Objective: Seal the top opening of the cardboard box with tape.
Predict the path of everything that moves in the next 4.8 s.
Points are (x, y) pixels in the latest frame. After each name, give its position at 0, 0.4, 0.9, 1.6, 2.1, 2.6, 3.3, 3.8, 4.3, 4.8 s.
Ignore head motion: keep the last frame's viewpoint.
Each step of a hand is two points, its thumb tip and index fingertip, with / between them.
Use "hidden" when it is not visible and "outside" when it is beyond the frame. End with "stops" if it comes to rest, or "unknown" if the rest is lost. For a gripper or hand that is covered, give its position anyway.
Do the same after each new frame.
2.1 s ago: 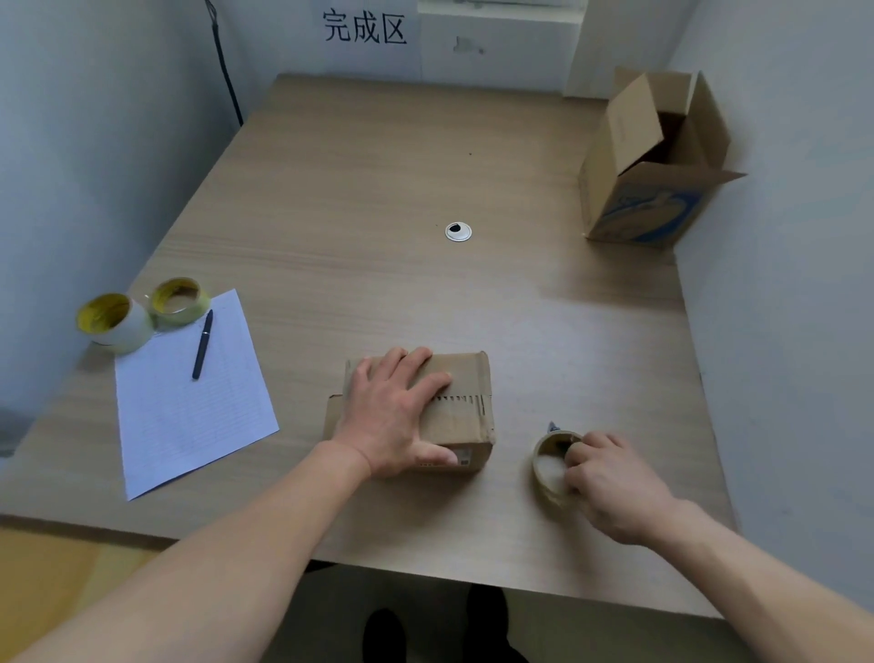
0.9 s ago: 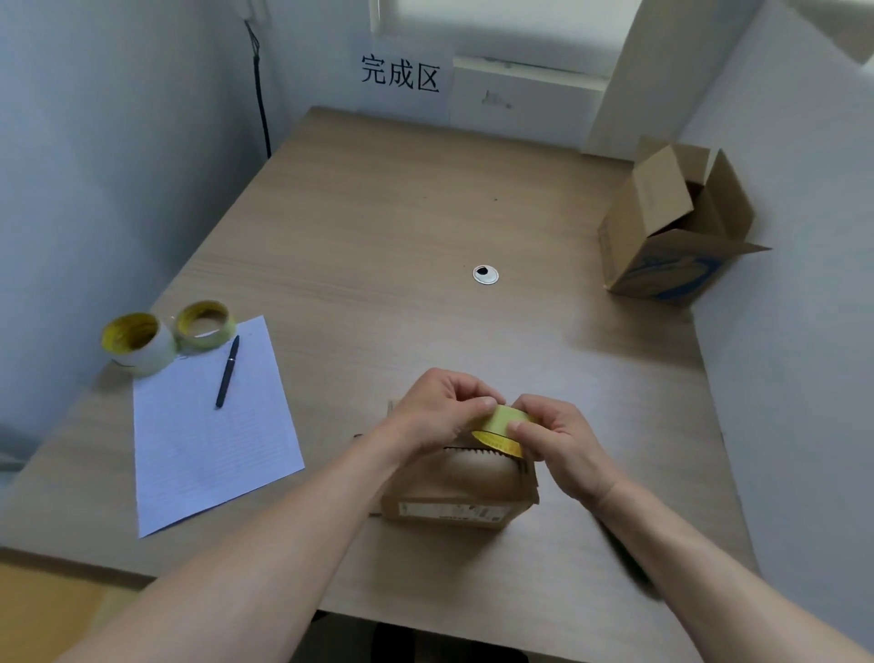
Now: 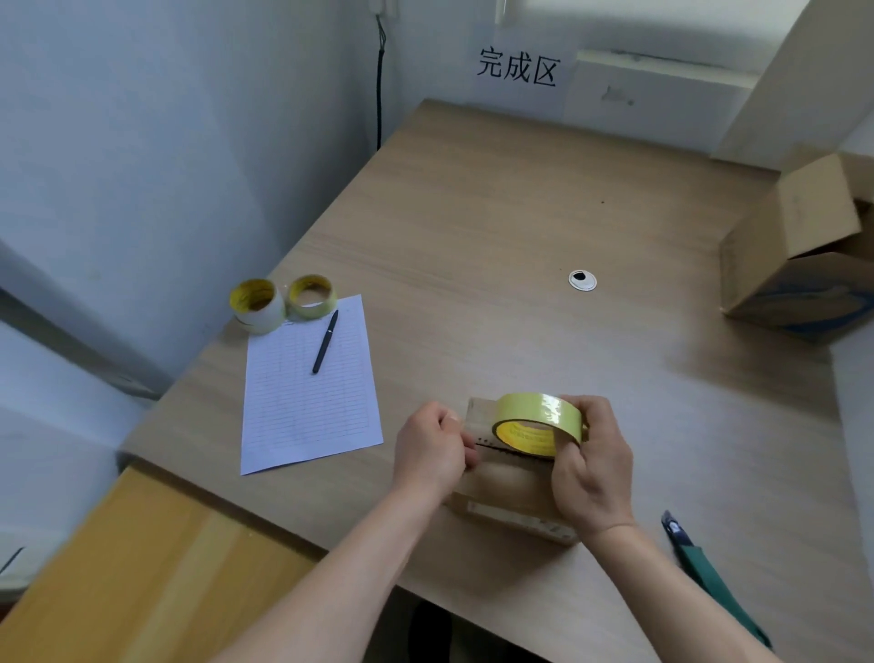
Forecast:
small brown cardboard box: (516, 478) (516, 478) (516, 478) (540, 472) (540, 474) (540, 475) (542, 474) (541, 473) (554, 442) (592, 400)
yellowish roll of clear tape: (538, 424) (526, 446) (524, 449) (654, 493) (653, 505) (655, 513) (653, 518) (653, 510) (621, 542) (573, 489)
left hand: (442, 418)/(454, 435) (435, 442)/(445, 450) (448, 429)/(420, 400) (481, 409)/(504, 404) (533, 443)/(506, 408) (540, 530)/(553, 418) (541, 529)/(551, 431) (548, 511)/(586, 456) (531, 450)/(499, 354) (584, 345)/(588, 314)
right hand: (564, 435)/(553, 411) (548, 459)/(548, 421) (545, 457)/(542, 425) (628, 467)/(664, 492) (622, 460)/(663, 498) (625, 469)/(663, 505) (617, 470)/(660, 510) (611, 478)/(620, 416) (598, 475)/(619, 454) (603, 427)/(633, 385)

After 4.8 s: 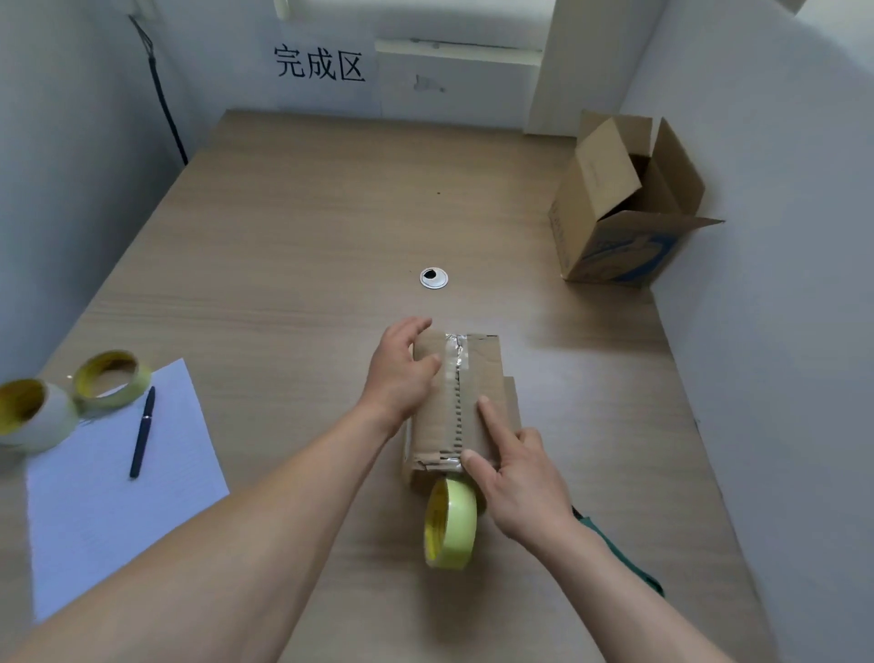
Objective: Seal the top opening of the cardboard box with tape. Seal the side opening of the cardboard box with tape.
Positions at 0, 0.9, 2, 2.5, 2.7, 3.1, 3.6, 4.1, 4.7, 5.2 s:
small brown cardboard box: (457, 410) (456, 388) (459, 380) (459, 380) (459, 380) (460, 378) (465, 365) stops
yellowish roll of clear tape: (451, 522) (447, 494) (443, 499) (447, 491) (449, 490) (434, 510) (436, 509) (480, 535) (526, 547) (542, 488)
green utility knife: (619, 552) (619, 552) (516, 479) (613, 519) hidden hidden hidden (619, 543) stops
left hand: (432, 358)/(430, 323) (453, 451)/(452, 461) (443, 449)/(429, 473) (445, 440)/(439, 462) (446, 442)/(440, 461) (435, 458)/(435, 474) (422, 475)/(428, 489) (460, 510)/(474, 519) (477, 485)/(469, 500) (418, 419)/(424, 449)
right hand: (465, 443)/(486, 388) (482, 412)/(500, 360) (507, 483)/(495, 455) (611, 536)/(615, 503) (507, 446)/(529, 392) (449, 440)/(451, 395) (464, 438)/(471, 374) (457, 517)/(450, 517) (477, 489)/(481, 513) (535, 458)/(524, 417)

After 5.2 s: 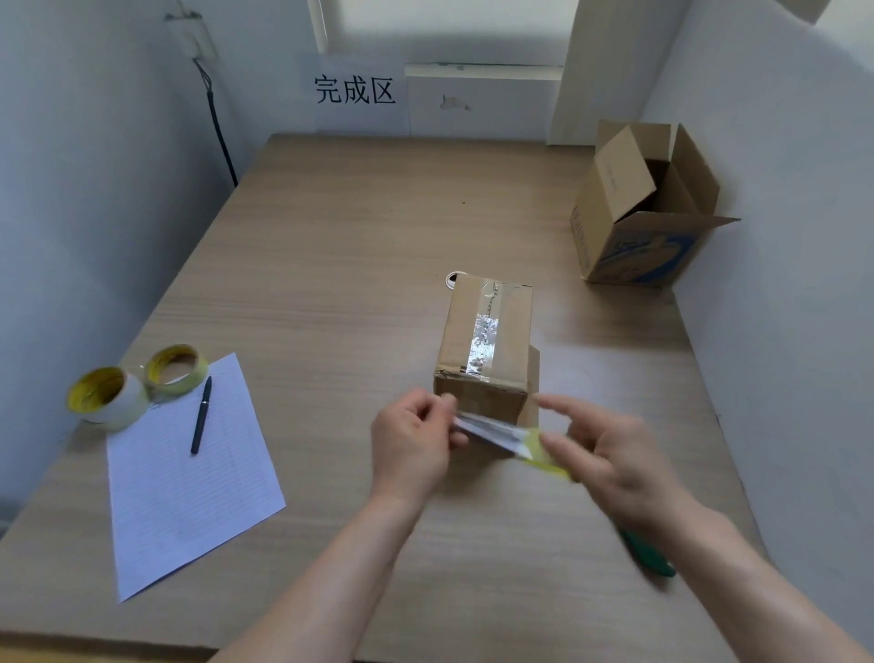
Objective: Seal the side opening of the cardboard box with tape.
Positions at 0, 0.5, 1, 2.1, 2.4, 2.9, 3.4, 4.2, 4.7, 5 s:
small brown cardboard box: (486, 351) (486, 351) (486, 351) (442, 383) stops
yellowish roll of clear tape: (550, 454) (580, 408) (568, 416) (517, 415) (525, 396) (543, 402) (544, 402) (545, 400) (547, 403) (531, 400)
green utility knife: (639, 544) (639, 544) (639, 544) (639, 544) (632, 531) (622, 511) (539, 499) (527, 496) (580, 521) (608, 534)
left hand: (441, 398)/(446, 424) (431, 357)/(416, 384) (437, 368)/(394, 340) (522, 428)/(513, 395) (510, 411)/(528, 394) (512, 413)/(516, 408) (516, 416)/(515, 409) (517, 414)/(519, 406) (521, 413)/(521, 407) (526, 411)/(522, 394)
right hand: (545, 429)/(537, 394) (545, 378)/(567, 369) (532, 398)/(554, 386) (514, 425)/(525, 423) (509, 419)/(534, 417) (601, 525)/(627, 494) (515, 493)/(515, 456) (506, 487)/(492, 467) (555, 426)/(578, 382) (511, 405)/(513, 382)

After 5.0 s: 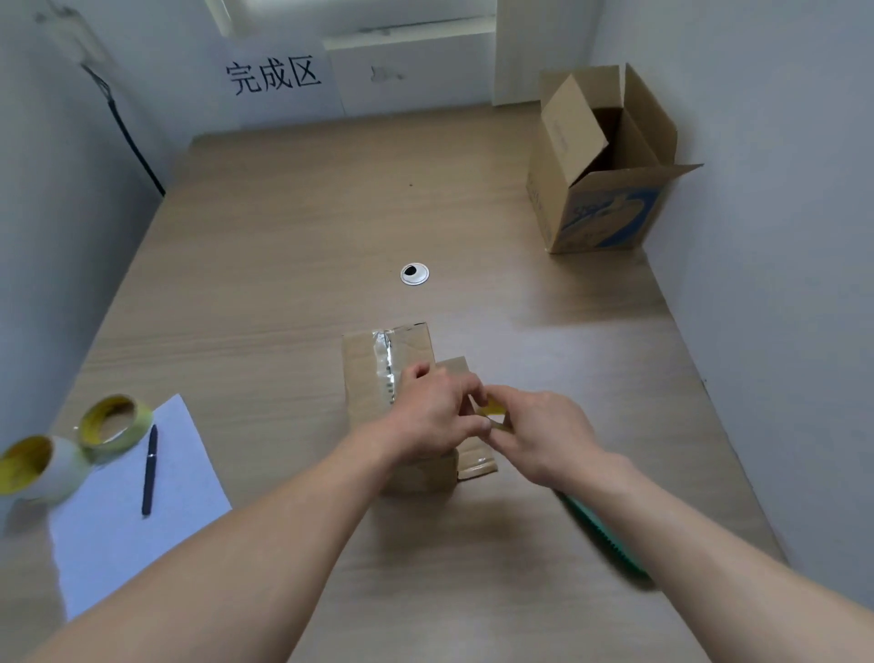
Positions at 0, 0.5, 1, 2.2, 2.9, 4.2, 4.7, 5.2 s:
small brown cardboard box: (399, 407) (396, 404) (377, 399) (390, 395) (351, 399) (328, 395) stops
yellowish roll of clear tape: (497, 406) (503, 401) (510, 397) (498, 399) (501, 434) (445, 393) (436, 394) (434, 399)
left hand: (493, 419)/(487, 401) (472, 443)/(468, 401) (377, 363)/(383, 359) (429, 411)/(376, 359) (387, 426)/(397, 378) (314, 444)/(309, 478) (308, 445)/(306, 480) (315, 441)/(308, 474)
right hand: (476, 416)/(477, 388) (520, 417)/(515, 417) (515, 379)/(504, 380) (518, 375)/(510, 377) (506, 402)/(504, 412) (399, 392)/(412, 355) (385, 393)/(392, 353) (389, 393)/(382, 364)

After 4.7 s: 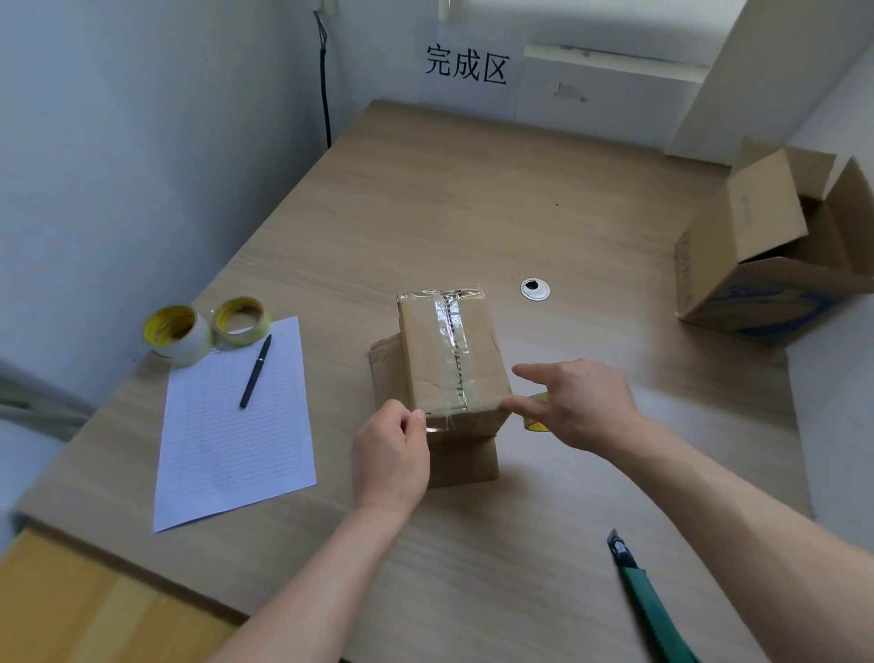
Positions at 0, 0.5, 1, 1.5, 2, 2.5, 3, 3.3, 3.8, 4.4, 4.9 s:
small brown cardboard box: (452, 369) (452, 369) (445, 370) (446, 373) (441, 380) stops
yellowish roll of clear tape: (545, 413) (538, 410) (528, 394) (565, 369) (571, 387) (571, 394) (577, 386) (580, 381) (589, 378) (541, 385) (569, 394)
green utility knife: (651, 608) (651, 608) (651, 608) (651, 608) (629, 582) (605, 554) (535, 474) (532, 473) (564, 509) (601, 551) (601, 551)
left hand: (413, 409)/(405, 439) (416, 407)/(404, 434) (485, 414)/(513, 353) (512, 417)/(524, 371) (508, 400)/(522, 400) (513, 401)/(524, 399) (520, 402)/(527, 398) (521, 400)/(529, 394) (530, 395)/(541, 393) (506, 415)/(509, 384) (499, 407)/(515, 371)
right hand: (500, 392)/(513, 357) (501, 393)/(499, 363) (494, 404)/(500, 365) (539, 396)/(538, 400) (564, 474)/(598, 426) (595, 560)/(588, 559) (529, 476)/(525, 449) (531, 470)/(527, 454) (548, 422)/(564, 381) (524, 404)/(511, 399) (538, 425)/(553, 429)

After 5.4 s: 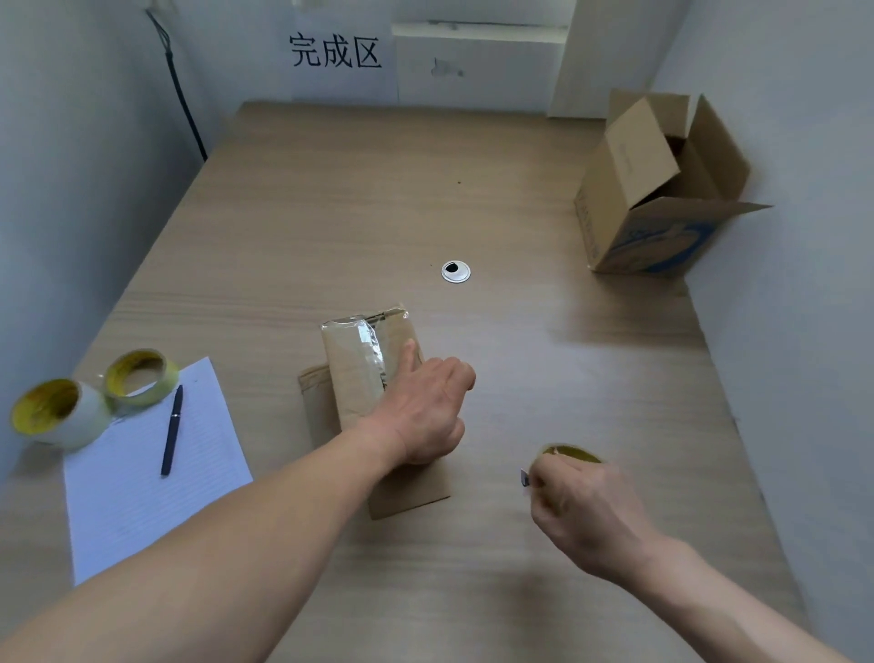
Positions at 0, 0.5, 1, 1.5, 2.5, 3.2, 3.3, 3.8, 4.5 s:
small brown cardboard box: (380, 396) (391, 416) (392, 423) (396, 414) (396, 417) (395, 419) (395, 420) (399, 409) (399, 410)
yellowish roll of clear tape: (569, 465) (589, 521) (519, 526) stops
left hand: (448, 411)/(462, 386) (447, 426)/(474, 412) (380, 394)/(369, 364) (354, 426)/(347, 403) (402, 471)/(374, 395) (378, 345)/(347, 312) (380, 345)/(353, 315) (381, 389)/(348, 365) (379, 414)/(356, 380)
right hand: (539, 493)/(539, 486) (570, 568)/(553, 521) (410, 414)/(421, 373) (423, 407)/(418, 370) (371, 360)/(375, 320) (395, 337)/(390, 327) (398, 338)/(393, 325) (401, 330)/(396, 336) (443, 382)/(423, 385)

